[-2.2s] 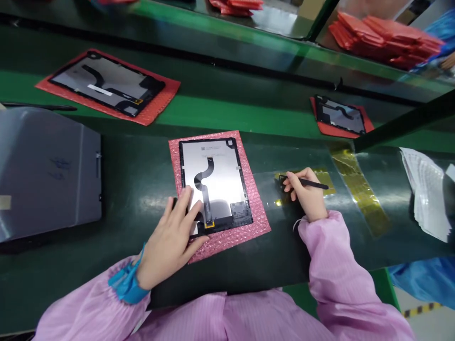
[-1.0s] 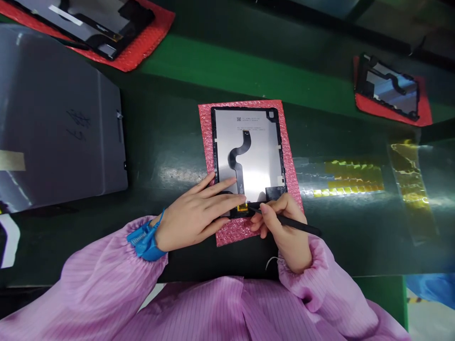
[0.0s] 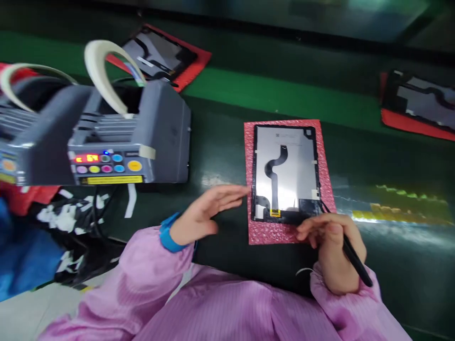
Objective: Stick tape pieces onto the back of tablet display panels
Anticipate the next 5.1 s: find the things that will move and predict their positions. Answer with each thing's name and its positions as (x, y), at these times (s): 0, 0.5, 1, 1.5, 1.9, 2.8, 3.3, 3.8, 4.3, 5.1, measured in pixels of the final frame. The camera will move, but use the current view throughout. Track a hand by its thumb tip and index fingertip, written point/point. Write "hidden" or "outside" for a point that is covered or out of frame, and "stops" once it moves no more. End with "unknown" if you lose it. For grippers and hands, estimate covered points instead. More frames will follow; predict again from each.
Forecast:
black tweezers: (347, 246) (341, 239) (329, 230) (311, 163) (294, 159) (378, 119) outside outside (419, 198) (331, 243)
tablet display panel: (286, 174) (286, 174) (286, 174) (283, 167) (281, 164) (287, 131) (141, 36) stops
red bubble wrap bag: (288, 182) (288, 182) (288, 182) (288, 182) (288, 182) (289, 141) (152, 43) stops
tablet display panel: (423, 100) (423, 100) (423, 100) (423, 100) (423, 100) (354, 81) (390, 13) (333, 168) (323, 175) (300, 175)
red bubble wrap bag: (419, 108) (419, 108) (419, 108) (419, 108) (419, 108) (359, 89) (365, 36) (320, 171) (300, 168) (285, 169)
white tape strip: (131, 201) (131, 201) (174, 217) (272, 183) (265, 170) (268, 135) (256, 22) stops
small yellow tape piece: (275, 213) (275, 213) (275, 213) (275, 213) (275, 213) (269, 173) hidden hidden hidden hidden
small yellow tape piece: hidden hidden hidden hidden hidden hidden hidden hidden (371, 183) (287, 219)
left hand: (209, 231)/(243, 203) (169, 213)/(195, 216) (182, 215)/(192, 215) (261, 204)/(270, 204) (259, 192)/(263, 182) (267, 185)/(280, 162) (318, 89)/(321, 100) (283, 165)/(276, 147) (271, 187)/(247, 151) (261, 223)/(286, 212)
right hand: (328, 219)/(311, 221) (312, 220)/(302, 229) (292, 217)/(297, 224) (271, 169)/(297, 166) (262, 164)/(284, 161) (376, 116)/(378, 111) (442, 51)/outside (448, 152)/(444, 159) (399, 177)/(401, 188) (314, 222)/(318, 240)

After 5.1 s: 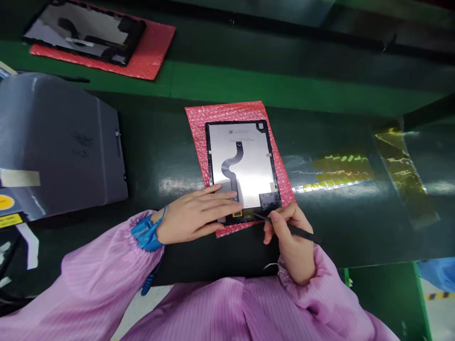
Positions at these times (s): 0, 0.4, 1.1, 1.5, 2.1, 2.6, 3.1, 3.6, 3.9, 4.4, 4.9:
black tweezers: (288, 228) (275, 230) (274, 231) (288, 232) (288, 237) (262, 219) (247, 161) (246, 140) (319, 148) (338, 181) (410, 196)
tablet display panel: (242, 170) (235, 171) (237, 170) (240, 170) (232, 176) (232, 176) (241, 173) (246, 176) (245, 171) (176, 40) (146, 50)
red bubble wrap bag: (240, 166) (240, 166) (240, 166) (240, 166) (240, 166) (240, 166) (240, 166) (240, 166) (240, 161) (182, 52) (152, 62)
white tape strip: (30, 244) (30, 244) (30, 244) (30, 244) (39, 248) (229, 223) (225, 178) (219, 173) (224, 168) hidden hidden
small yellow tape piece: (248, 214) (237, 213) (240, 213) (242, 213) (238, 217) (238, 217) (238, 217) (238, 217) (236, 209) hidden hidden
left hand: (225, 225)/(246, 208) (225, 228)/(247, 202) (225, 227)/(240, 219) (229, 227)/(244, 218) outside/(89, 241) (232, 250)/(244, 244) (218, 199)/(227, 195) (218, 200)/(228, 188) (230, 224)/(245, 195) (248, 83)/(236, 53) (262, 204)/(285, 194)
right hand: (271, 212)/(278, 228) (255, 214)/(263, 229) (253, 215)/(261, 228) (267, 214)/(274, 225) (274, 222)/(279, 231) (221, 238)/(249, 228) (215, 170)/(244, 166) (220, 146)/(243, 140) (300, 142)/(316, 141) (320, 176)/(326, 176) (392, 184)/(398, 186)

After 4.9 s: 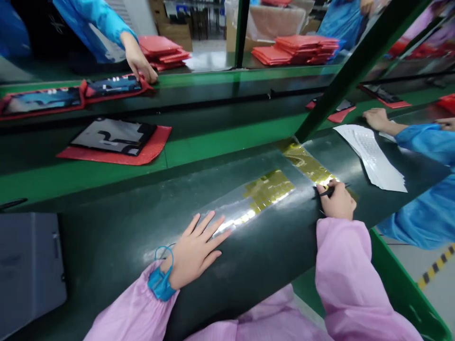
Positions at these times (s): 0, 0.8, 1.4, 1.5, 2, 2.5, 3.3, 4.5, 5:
black tweezers: (331, 190) (294, 211) (237, 220) (222, 217) (233, 207) (234, 208) (241, 212) (210, 208) (181, 228)
tablet display panel: hidden hidden hidden hidden hidden hidden outside (196, 268) (194, 282)
red bubble wrap bag: hidden hidden hidden hidden hidden hidden outside (184, 256) (158, 279)
tablet display panel: hidden hidden hidden hidden hidden hidden hidden (247, 283) (203, 254)
red bubble wrap bag: hidden hidden hidden hidden hidden hidden hidden (172, 304) (155, 311)
left hand: (217, 249)/(232, 232) (217, 251)/(226, 229) (202, 243)/(213, 223) (199, 248)/(211, 227) outside outside outside outside unknown
right hand: (316, 186)/(322, 185) (283, 204)/(283, 205) (227, 212)/(222, 216) (212, 214)/(207, 219) (217, 207)/(224, 201) (217, 206)/(226, 201) (219, 210)/(232, 201) (186, 241)/(211, 204) (167, 278)/(145, 252)

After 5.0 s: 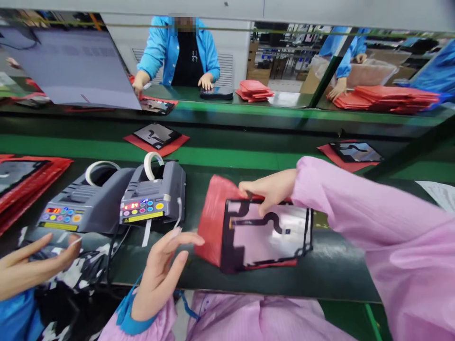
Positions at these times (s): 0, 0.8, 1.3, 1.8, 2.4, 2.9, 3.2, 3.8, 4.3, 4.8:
black tweezers: (268, 196) (235, 201) (230, 202) (238, 205) (228, 194) (221, 195) (248, 176) (252, 187) (251, 146) (253, 136)
tablet display panel: (267, 233) (220, 202) (220, 202) (220, 202) (221, 205) (224, 206) (226, 207) (227, 205) (230, 166) (218, 135)
red bubble wrap bag: (242, 223) (222, 218) (222, 218) (222, 218) (222, 218) (222, 218) (226, 220) (228, 215) (231, 177) (213, 140)
tablet display panel: (259, 230) (223, 173) (223, 173) (223, 173) (223, 173) (223, 173) (223, 173) (223, 173) (229, 213) (228, 199)
red bubble wrap bag: (233, 242) (218, 237) (218, 237) (218, 237) (218, 237) (218, 237) (218, 237) (218, 237) (226, 220) (229, 209)
white tape strip: (176, 231) (215, 219) (207, 214) (221, 222) (213, 216) (215, 214) (213, 215) (214, 213) (221, 173) hidden
white tape strip: hidden hidden hidden (218, 238) (222, 236) (223, 233) (223, 231) (227, 225) (225, 217) (232, 224)
left hand: (180, 253)/(178, 230) (211, 231)/(217, 226) (205, 222)/(208, 227) (206, 232)/(215, 232) (205, 235)/(215, 233) (209, 230)/(216, 226) (209, 235)/(216, 227) (217, 236)/(218, 222) (215, 227)/(217, 214) (216, 230)/(225, 218)
right hand: (254, 220)/(246, 200) (215, 220)/(235, 200) (214, 206)/(230, 206) (219, 223)/(236, 209) (212, 201)/(228, 194) (207, 204)/(218, 194) (236, 180)/(247, 177) (241, 191)/(254, 185) (237, 151)/(252, 144) (249, 142)/(251, 134)

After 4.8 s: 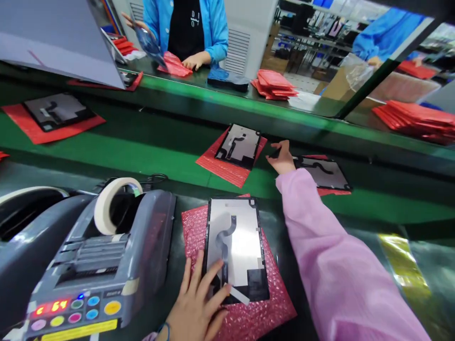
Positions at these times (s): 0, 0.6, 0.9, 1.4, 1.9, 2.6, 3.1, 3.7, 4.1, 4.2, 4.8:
black tweezers: (275, 152) hidden hidden hidden (251, 258) (245, 251) (243, 235) (395, 332) outside outside (435, 317)
tablet display panel: (236, 249) (238, 250) (243, 261) (247, 280) (240, 273) (242, 256) (241, 252) (237, 171) (237, 151) (237, 145) (237, 145)
red bubble wrap bag: (237, 265) (236, 281) (239, 289) (236, 289) (236, 289) (236, 289) (236, 289) (237, 183) (243, 158) (245, 152) (245, 152)
tablet display panel: (323, 173) (323, 165) (343, 196) (385, 261) (385, 261) (385, 261) (385, 261) (385, 261) (385, 261) (385, 261) (390, 250)
red bubble wrap bag: (321, 180) (315, 178) (339, 210) (393, 285) (393, 285) (393, 285) (393, 285) (393, 285) (385, 274) (384, 270) (400, 267)
white tape strip: (240, 296) (242, 295) (246, 307) (248, 317) (229, 283) (228, 272) (228, 268) (242, 181) hidden hidden hidden
left hand: (215, 300)/(231, 284) (218, 304)/(233, 287) (221, 316)/(236, 296) outside/(244, 329) (212, 322)/(227, 301) (216, 293)/(230, 273) (219, 295)/(232, 274) (260, 207)/(258, 188) unknown
right hand: (268, 159)/(273, 149) (332, 182)/(331, 173) unknown

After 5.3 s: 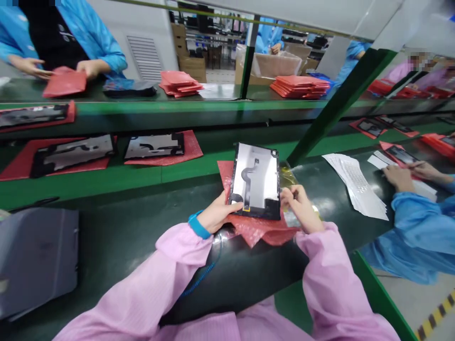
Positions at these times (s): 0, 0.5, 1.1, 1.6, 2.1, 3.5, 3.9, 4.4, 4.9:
black tweezers: (252, 217) (207, 226) (259, 215) (253, 215) hidden (246, 231) (206, 252) (258, 217) hidden
tablet display panel: (154, 146) (154, 146) (154, 146) (154, 146) (113, 158) (215, 217) (177, 256) (218, 220) hidden
red bubble wrap bag: (165, 150) (165, 150) (165, 150) (165, 150) (130, 162) (188, 257) (171, 257) (215, 214) hidden
tablet display panel: (256, 180) (178, 235) (174, 236) (172, 234) (158, 249) hidden hidden (132, 260) (132, 260)
red bubble wrap bag: (256, 201) (175, 256) (176, 239) (174, 239) (153, 259) hidden hidden (128, 269) (128, 269)
white tape strip: hidden hidden hidden hidden hidden (184, 230) (148, 272) (201, 232) hidden
left hand: (249, 206)/(243, 188) (140, 243)/(154, 237) (152, 241)/(144, 223) (156, 249)/(131, 227) (138, 255)/(135, 232) (138, 252)/(152, 245) (131, 245)/(151, 232) (106, 256)/(106, 222) (71, 329)/(81, 298)
right hand: (281, 190)/(291, 194) (187, 229)/(203, 225) (248, 210)/(251, 209) (241, 208)/(242, 208) (126, 177)/(124, 170) (219, 235)/(239, 226) (186, 256)/(204, 244) (235, 221)/(254, 213) unknown

